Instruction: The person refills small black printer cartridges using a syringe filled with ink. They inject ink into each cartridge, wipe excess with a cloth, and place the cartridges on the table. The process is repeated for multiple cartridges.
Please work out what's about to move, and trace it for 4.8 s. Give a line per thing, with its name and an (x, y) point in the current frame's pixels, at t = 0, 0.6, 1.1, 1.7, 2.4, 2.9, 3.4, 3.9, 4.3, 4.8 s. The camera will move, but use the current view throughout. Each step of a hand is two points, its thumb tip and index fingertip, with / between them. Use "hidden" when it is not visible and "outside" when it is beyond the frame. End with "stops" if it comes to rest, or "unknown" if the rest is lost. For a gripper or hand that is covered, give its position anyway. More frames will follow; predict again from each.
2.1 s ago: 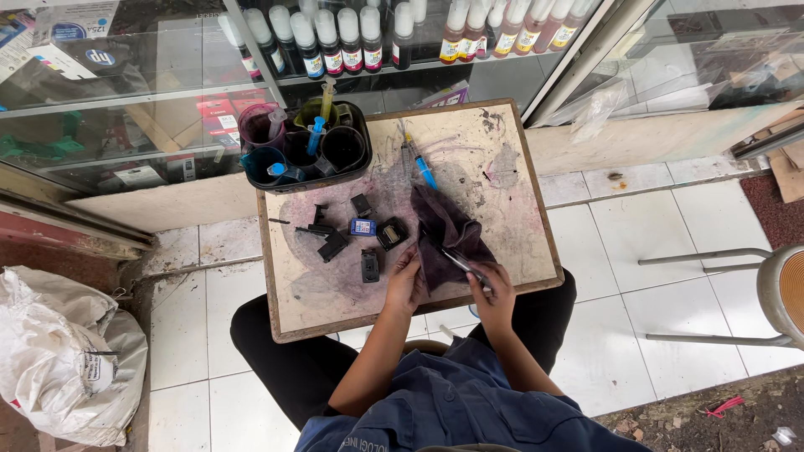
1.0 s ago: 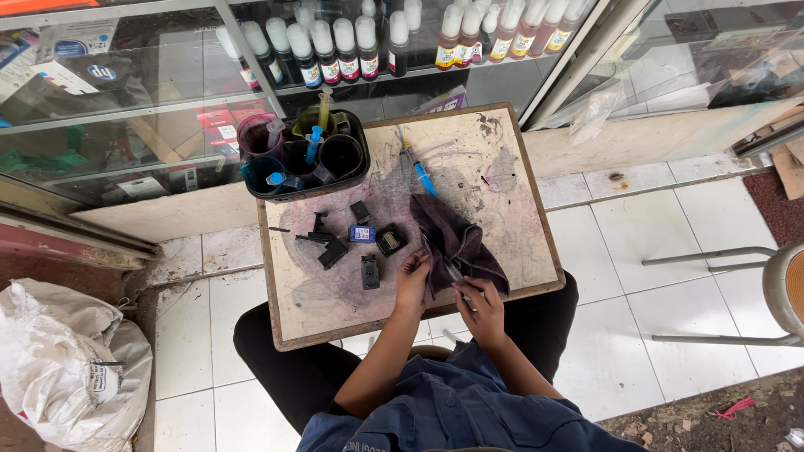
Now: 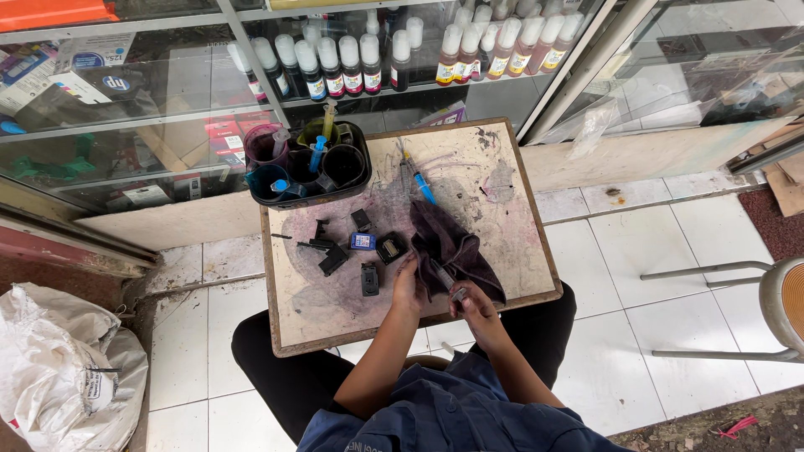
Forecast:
clear syringe with needle: (456, 284) (474, 282) (466, 269) (455, 285) (449, 290) (448, 294) (440, 299) (437, 298) stops
black ink cartridge: (369, 279) (369, 279) (369, 279) (370, 282) (376, 289) stops
left hand: (421, 255)/(418, 251) (421, 240)/(420, 236) (378, 281)/(355, 269) (373, 288)/(360, 276) (379, 301)/(362, 285) (381, 305)/(366, 284) (368, 301)/(358, 273) (372, 302)/(363, 274) (369, 302)/(361, 275) (367, 300)/(356, 271)
right hand: (466, 296)/(451, 291) (496, 306)/(485, 289) (509, 294)/(486, 280) (500, 281)/(463, 290) (509, 277)/(465, 294) (499, 275)/(460, 296) (490, 280)/(454, 302) (486, 277)/(453, 298) (483, 275)/(450, 300) (480, 269)/(451, 295)

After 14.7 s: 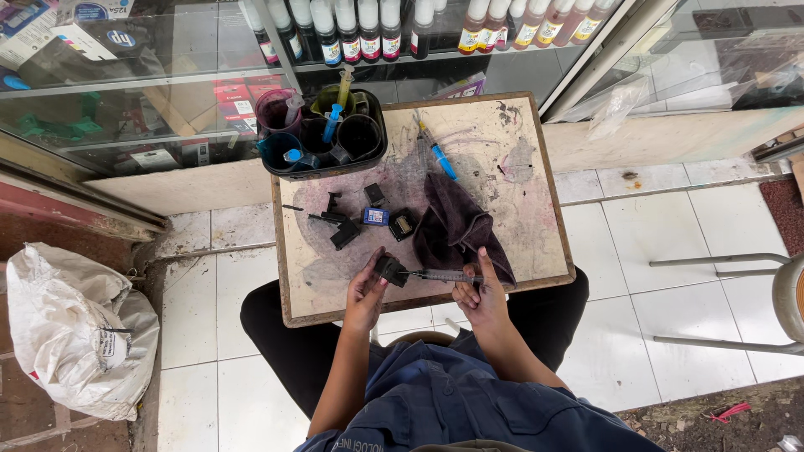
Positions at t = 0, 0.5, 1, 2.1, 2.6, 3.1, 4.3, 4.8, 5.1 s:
clear syringe with needle: (450, 275) (447, 274) (444, 262) (458, 214) (388, 129) (378, 141) (367, 155) stops
left hand: (387, 280)/(379, 251) (388, 279)/(380, 251) (390, 281)/(396, 259) (399, 277)/(372, 252) (374, 219)/(363, 204) (376, 147)/(366, 134) (372, 148)/(372, 157) (374, 148)/(369, 161) (372, 147)/(365, 162)
right hand: (485, 252)/(470, 276) (488, 250)/(471, 277) (470, 247)/(459, 258) (488, 204)/(470, 201) (384, 134)/(380, 126) (370, 145)/(367, 133) (373, 157)/(379, 148) (372, 152)/(385, 150) (375, 151)/(390, 148)

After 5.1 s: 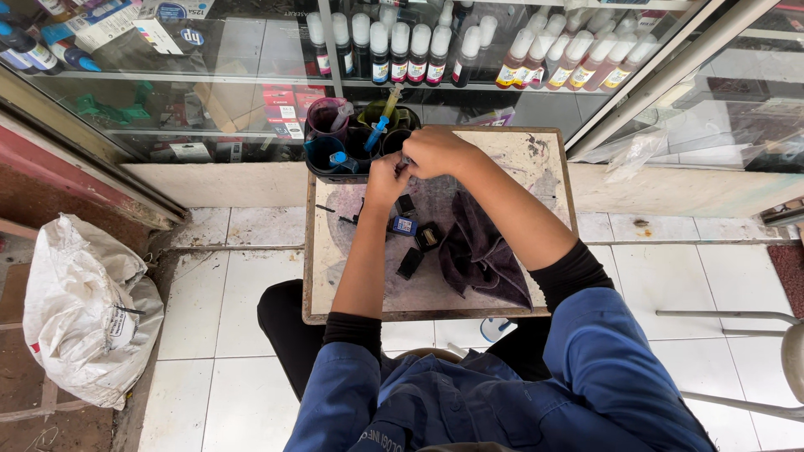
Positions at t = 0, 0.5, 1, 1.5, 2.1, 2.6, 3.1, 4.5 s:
clear syringe with needle: (402, 164) (404, 160) (405, 164) (405, 163) (425, 138) (445, 141) (512, 199) (525, 267)
left hand: (408, 162)/(400, 174) (412, 156)/(404, 171) (413, 158)/(403, 174) (411, 161)/(404, 173) (407, 159)/(396, 137) (407, 274)/(389, 251) (423, 284)/(397, 259) (456, 273)/(444, 256)
right hand: (411, 165)/(427, 164) (408, 161)/(425, 161) (413, 163)/(428, 161) (411, 165)/(429, 160) (427, 138)/(433, 139) (467, 125)/(465, 133) (533, 187)/(510, 187) (559, 273)/(535, 262)

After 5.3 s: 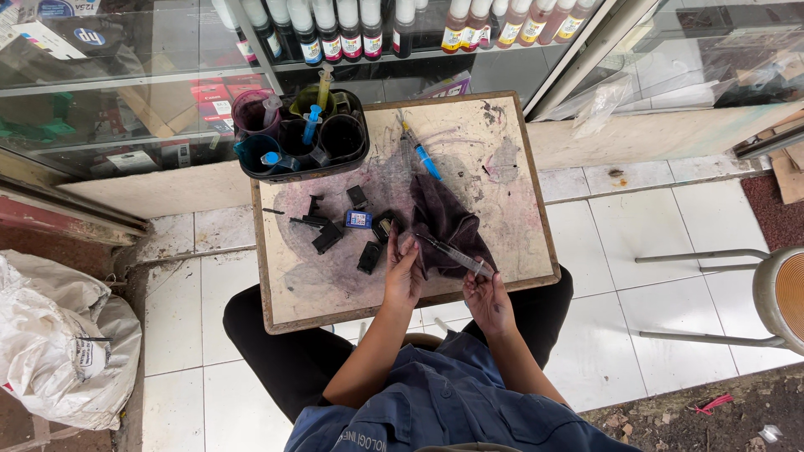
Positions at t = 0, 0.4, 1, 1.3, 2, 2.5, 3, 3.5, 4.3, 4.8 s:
clear syringe with needle: (464, 260) (460, 273) (453, 277) (455, 276) (468, 279) (480, 252) (446, 265) (466, 257) stops
black ink cartridge: (369, 256) (369, 256) (369, 256) (369, 256) (369, 256) (363, 259) (368, 264) (342, 263) stops
dark purple cloth: (448, 230) (450, 231) (451, 232) (451, 232) (449, 229) (431, 232) stops
left hand: (415, 245)/(393, 226) (415, 243)/(394, 228) (412, 238)/(397, 230) (411, 237)/(400, 231) (408, 238)/(401, 231) (371, 273)/(354, 259) (383, 271)/(352, 247) (333, 274)/(330, 247) (336, 268)/(342, 262) (322, 268)/(347, 267)
right hand: (498, 272)/(476, 258) (487, 294)/(473, 272) (474, 307)/(467, 281) (477, 303)/(470, 280) (496, 307)/(484, 286) (494, 283)/(494, 258) (489, 279)/(462, 277) (518, 247)/(479, 256) (508, 247)/(475, 259) (507, 247)/(473, 256)

